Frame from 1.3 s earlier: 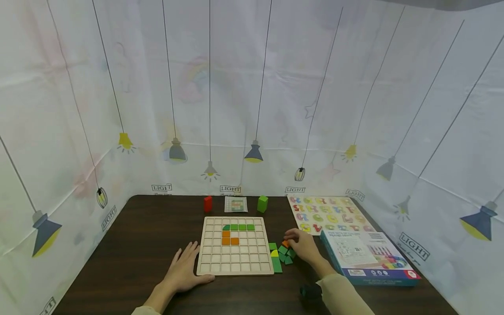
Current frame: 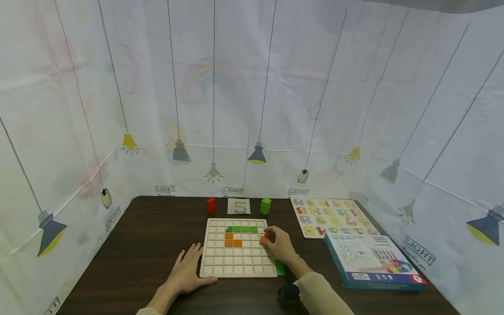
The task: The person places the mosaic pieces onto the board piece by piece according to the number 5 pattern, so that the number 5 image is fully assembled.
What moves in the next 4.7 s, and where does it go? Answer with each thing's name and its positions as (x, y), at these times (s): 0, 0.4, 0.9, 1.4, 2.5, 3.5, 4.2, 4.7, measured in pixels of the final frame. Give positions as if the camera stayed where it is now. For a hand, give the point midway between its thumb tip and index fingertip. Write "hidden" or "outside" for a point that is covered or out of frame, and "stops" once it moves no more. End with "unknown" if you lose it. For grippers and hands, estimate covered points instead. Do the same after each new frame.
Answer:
orange square tile: (264, 240) (251, 240) (246, 242) stops
yellow rounded tile: hidden hidden hidden hidden hidden (271, 240) (254, 240) (253, 242)
right hand: (272, 233) (259, 235) (254, 236) (268, 232) (288, 245) (277, 235) (260, 236) (260, 236)

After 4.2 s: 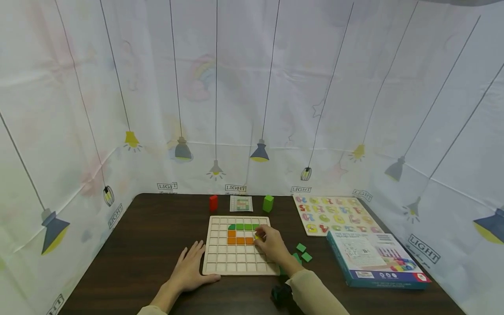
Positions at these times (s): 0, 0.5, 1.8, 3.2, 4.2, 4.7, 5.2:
green square tile: (301, 248) (301, 248) (302, 250) (275, 243) (258, 248) stops
right hand: (263, 234) (263, 234) (306, 236) (284, 237) (267, 242) (271, 240) (293, 239)

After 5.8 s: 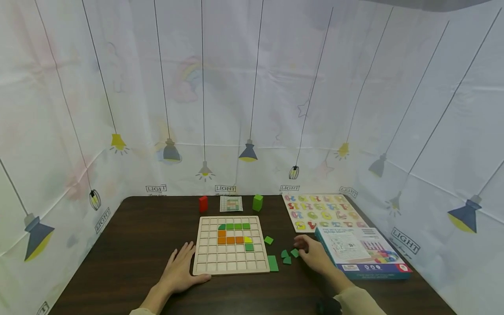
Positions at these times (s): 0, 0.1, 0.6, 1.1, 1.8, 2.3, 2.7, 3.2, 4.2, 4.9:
green square tile: (295, 253) (295, 253) (294, 252) (272, 249) (250, 255) stops
right hand: (304, 242) (304, 243) (302, 245) (282, 244) (261, 247) (262, 246) (278, 244) (291, 252) (298, 256) (292, 252)

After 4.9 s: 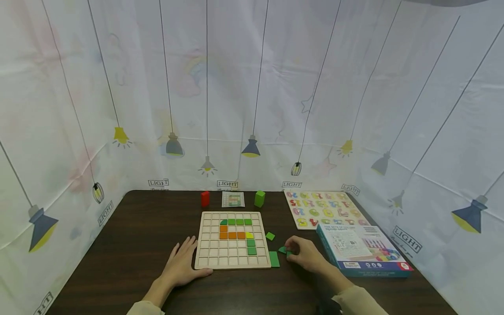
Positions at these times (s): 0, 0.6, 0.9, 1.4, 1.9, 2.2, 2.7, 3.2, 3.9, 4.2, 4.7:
green quarter-circle tile: (289, 254) (261, 256) (254, 258) stops
green square tile: (273, 255) (273, 255) (273, 255) (273, 255) (273, 255) (273, 255) (273, 255) (273, 252) (274, 246) (276, 247) (275, 243)
right hand: (294, 249) (268, 250) (260, 253) (258, 254) (266, 243) (279, 242) (284, 246) (283, 246) (283, 240) (283, 242) (282, 237)

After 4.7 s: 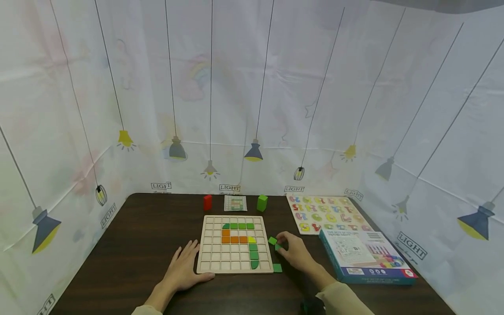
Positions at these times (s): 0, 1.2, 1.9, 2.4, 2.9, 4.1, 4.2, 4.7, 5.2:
green square tile: (277, 248) (245, 262) stops
green square tile: (277, 268) (277, 268) (277, 268) (277, 268) (277, 267) (260, 254) (256, 254) (238, 258) (236, 263)
right hand: (284, 241) (252, 255) (256, 252) (278, 246) (284, 258) (268, 245) (264, 244) (247, 249) (245, 253)

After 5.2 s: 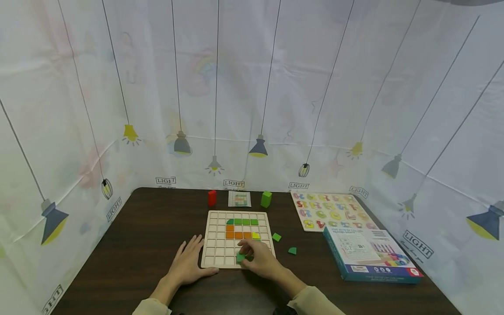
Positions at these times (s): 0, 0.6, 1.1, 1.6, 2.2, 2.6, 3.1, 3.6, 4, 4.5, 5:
green quarter-circle tile: (293, 250) (293, 250) (292, 250) (291, 250) (291, 251) (290, 251) (272, 245) (250, 248) (235, 254) (228, 259) (229, 258)
right hand: (249, 249) (250, 248) (279, 239) (297, 244) (298, 245) (297, 244) (280, 239) (258, 242) (244, 247) (235, 253) (237, 252)

